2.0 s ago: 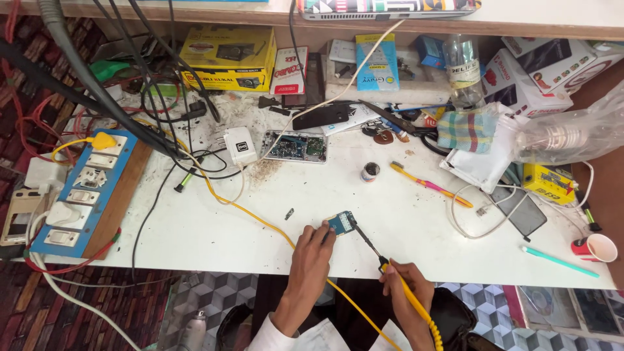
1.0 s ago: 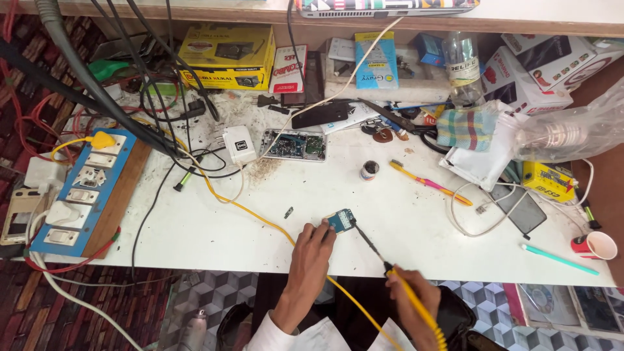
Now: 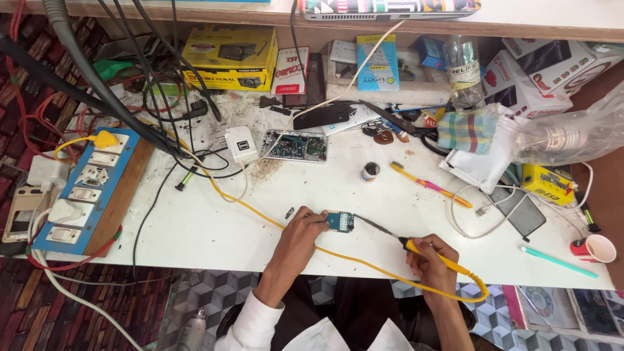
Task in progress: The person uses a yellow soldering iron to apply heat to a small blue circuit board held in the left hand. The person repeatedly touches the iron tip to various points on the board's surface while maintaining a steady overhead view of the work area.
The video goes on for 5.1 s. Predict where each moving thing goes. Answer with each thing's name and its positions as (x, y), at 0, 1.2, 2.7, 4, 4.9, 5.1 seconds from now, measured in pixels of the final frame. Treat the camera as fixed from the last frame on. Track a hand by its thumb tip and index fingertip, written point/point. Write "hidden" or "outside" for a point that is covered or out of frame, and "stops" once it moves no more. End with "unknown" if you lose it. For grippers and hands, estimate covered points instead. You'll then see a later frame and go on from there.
yellow soldering iron: (408, 244) (404, 247) (405, 249) (398, 260) (385, 269) (385, 266)
right hand: (418, 240)/(413, 247) (413, 241)/(407, 252) (413, 245)/(408, 256) (401, 259)/(397, 262) (386, 268)/(390, 267) (385, 265)/(388, 262)

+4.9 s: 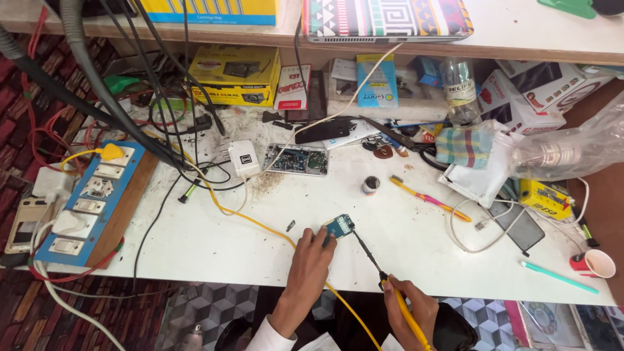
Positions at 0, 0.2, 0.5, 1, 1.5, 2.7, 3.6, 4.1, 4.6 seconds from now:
yellow soldering iron: (386, 282) (386, 279) (385, 278) (390, 274) (392, 271) (377, 273) (370, 272) (392, 265) (379, 270)
right hand: (387, 281)/(391, 280) (386, 277)/(390, 275) (386, 277)/(389, 276) (391, 273)/(392, 271) (398, 267)/(392, 279) (376, 271)/(377, 275) (367, 271)/(368, 270) (399, 259)/(391, 271) (377, 269)/(378, 270)

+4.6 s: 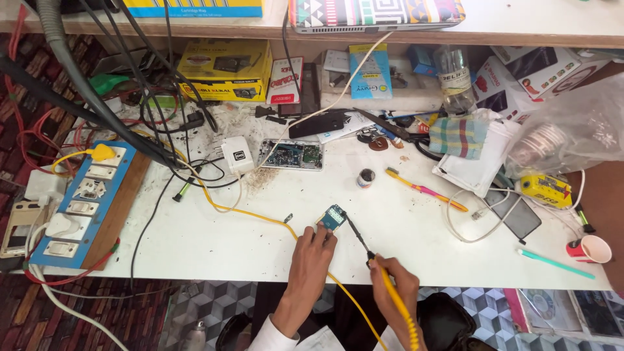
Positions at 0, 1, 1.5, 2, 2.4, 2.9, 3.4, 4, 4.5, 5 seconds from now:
yellow soldering iron: (375, 263) (396, 262) (374, 269) (375, 271) (369, 268) (368, 259) (369, 260) (369, 258) stops
left hand: (320, 253)/(329, 237) (319, 254)/(327, 233) (316, 255)/(329, 234) (317, 256)/(329, 234) (326, 259)/(335, 235) (351, 262)/(344, 242) stops
right hand: (373, 262)/(375, 263) (399, 261)/(397, 262) (374, 270)/(378, 267) (376, 275)/(380, 277) (368, 271)/(369, 270) (369, 258)/(372, 260) (369, 260)/(373, 264) (366, 258)/(369, 257) (374, 252)/(376, 259) (369, 254)/(371, 257)

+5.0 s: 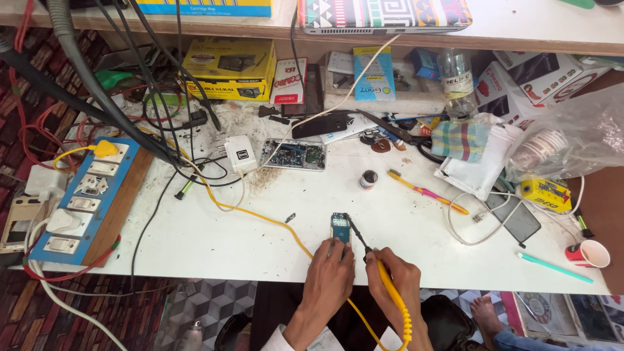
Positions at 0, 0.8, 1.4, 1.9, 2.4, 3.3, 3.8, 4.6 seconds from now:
yellow soldering iron: (372, 255) (407, 267) (406, 270) (404, 262) stops
left hand: (350, 264)/(348, 247) (311, 241)/(325, 223) (311, 241)/(329, 222) stops
right hand: (371, 256)/(373, 258) (413, 264)/(408, 273) (413, 267)/(408, 275) (412, 257)/(407, 269) (407, 262)/(405, 266) (408, 266)/(403, 266) (416, 255)/(411, 267) (410, 260)/(407, 267)

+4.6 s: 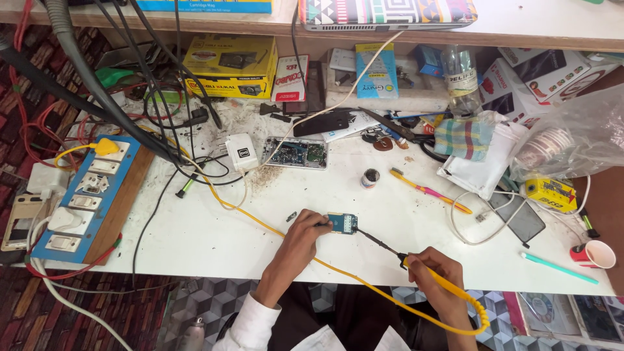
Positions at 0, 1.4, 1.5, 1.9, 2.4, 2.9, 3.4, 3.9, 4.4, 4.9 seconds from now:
yellow soldering iron: (407, 260) (404, 263) (404, 264) (406, 263) (406, 264) (407, 264) (406, 263) (405, 265) (401, 268) (397, 271)
right hand: (412, 259)/(409, 267) (410, 265)/(408, 263) (410, 265)/(407, 263) (413, 264)/(409, 263) (413, 263)/(409, 264) (414, 263)/(409, 263) (413, 262)/(408, 263) (409, 263)/(406, 264) (405, 270)/(403, 265) (400, 271)/(402, 266)

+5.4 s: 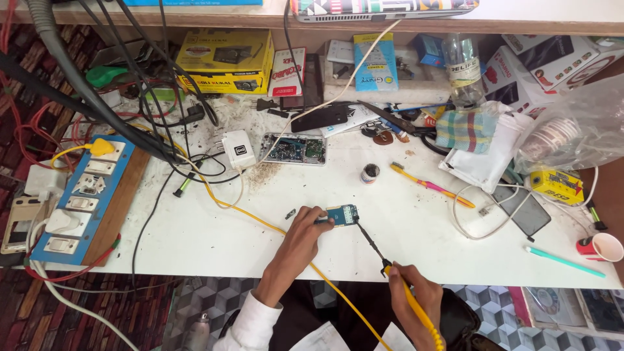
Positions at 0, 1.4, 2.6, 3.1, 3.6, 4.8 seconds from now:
yellow soldering iron: (389, 269) (375, 267) (376, 265) (382, 272) (375, 269) (377, 273)
right hand: (394, 267)/(394, 268) (374, 267)/(377, 266) (374, 266)/(376, 264) (382, 272)/(385, 271) (375, 268)/(377, 268) (376, 275)/(379, 272)

